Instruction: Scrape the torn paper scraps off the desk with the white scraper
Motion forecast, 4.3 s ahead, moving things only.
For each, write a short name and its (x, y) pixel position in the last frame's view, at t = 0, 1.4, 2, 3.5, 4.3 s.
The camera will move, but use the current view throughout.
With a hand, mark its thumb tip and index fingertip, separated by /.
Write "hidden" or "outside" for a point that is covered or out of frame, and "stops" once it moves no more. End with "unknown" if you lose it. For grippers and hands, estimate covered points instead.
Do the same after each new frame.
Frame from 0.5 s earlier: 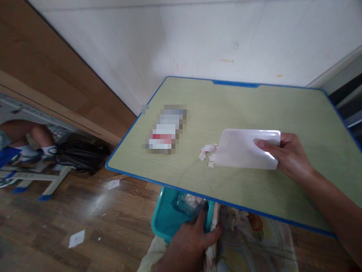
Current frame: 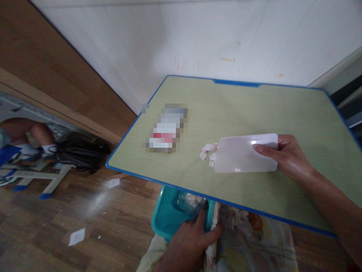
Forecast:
white plastic scraper: (247, 153) (249, 151) (249, 156) (236, 153) (222, 164)
right hand: (256, 150)/(254, 146) (258, 148)/(257, 144) (258, 153)/(258, 151) (246, 152)/(243, 149) (233, 164)/(231, 166)

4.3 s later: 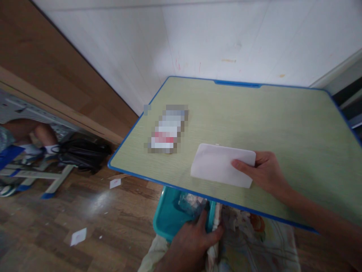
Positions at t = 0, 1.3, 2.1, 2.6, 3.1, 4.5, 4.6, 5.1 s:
white plastic scraper: (223, 165) (229, 168) (217, 176) (251, 146) (269, 146) (278, 177) (281, 177) (255, 158)
right hand: (234, 164)/(232, 167) (239, 164)/(242, 170) (228, 174)/(231, 180) (266, 146)/(264, 146) (276, 144)/(281, 150) (288, 172)/(283, 165) (286, 165)/(286, 163) (266, 154)/(272, 158)

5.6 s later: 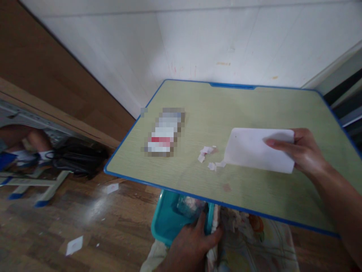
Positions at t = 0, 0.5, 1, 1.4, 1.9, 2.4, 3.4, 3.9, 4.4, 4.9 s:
white plastic scraper: (261, 150) (268, 147) (273, 147) (279, 152) (280, 177) (269, 174) (249, 168) (246, 160) (220, 179) (215, 185)
right hand: (267, 145)/(268, 148) (274, 144)/(278, 145) (279, 142)/(284, 144) (286, 145)/(292, 149) (282, 167)/(282, 167) unknown

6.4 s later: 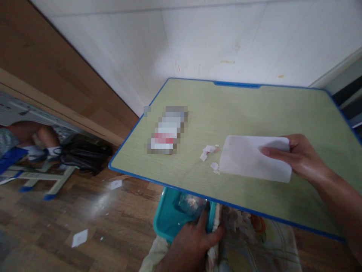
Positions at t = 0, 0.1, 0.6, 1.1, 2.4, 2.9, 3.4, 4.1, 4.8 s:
white plastic scraper: (256, 158) (262, 154) (259, 159) (272, 157) (240, 158) (229, 178) (252, 146) (263, 164) (252, 140)
right hand: (265, 152)/(270, 157) (268, 150)/(272, 154) (265, 155)/(267, 157) (278, 152)/(286, 155) (250, 159)/(249, 164) (242, 170)/(245, 177) (263, 139)/(260, 139) (267, 156)/(272, 161) (261, 139)/(259, 139)

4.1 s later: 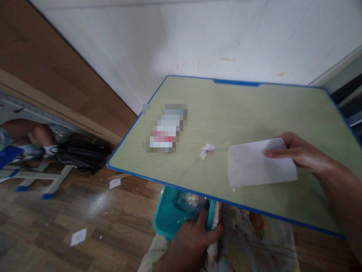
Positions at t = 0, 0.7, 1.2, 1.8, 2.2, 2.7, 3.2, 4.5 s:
white plastic scraper: (262, 162) (251, 138) (245, 146) (223, 175) (250, 144) (250, 143) (255, 147) hidden
right hand: (267, 154)/(271, 160) (261, 137)/(259, 138) (256, 144)/(253, 144) (234, 173)/(244, 181) (258, 145)/(256, 142) (260, 144)/(260, 144) (262, 144)/(261, 144) unknown

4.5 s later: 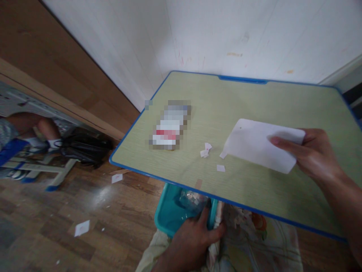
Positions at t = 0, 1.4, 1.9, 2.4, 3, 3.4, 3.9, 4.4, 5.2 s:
white plastic scraper: hidden (276, 148) hidden hidden (239, 162) (270, 155) (266, 173) (263, 178) (252, 150)

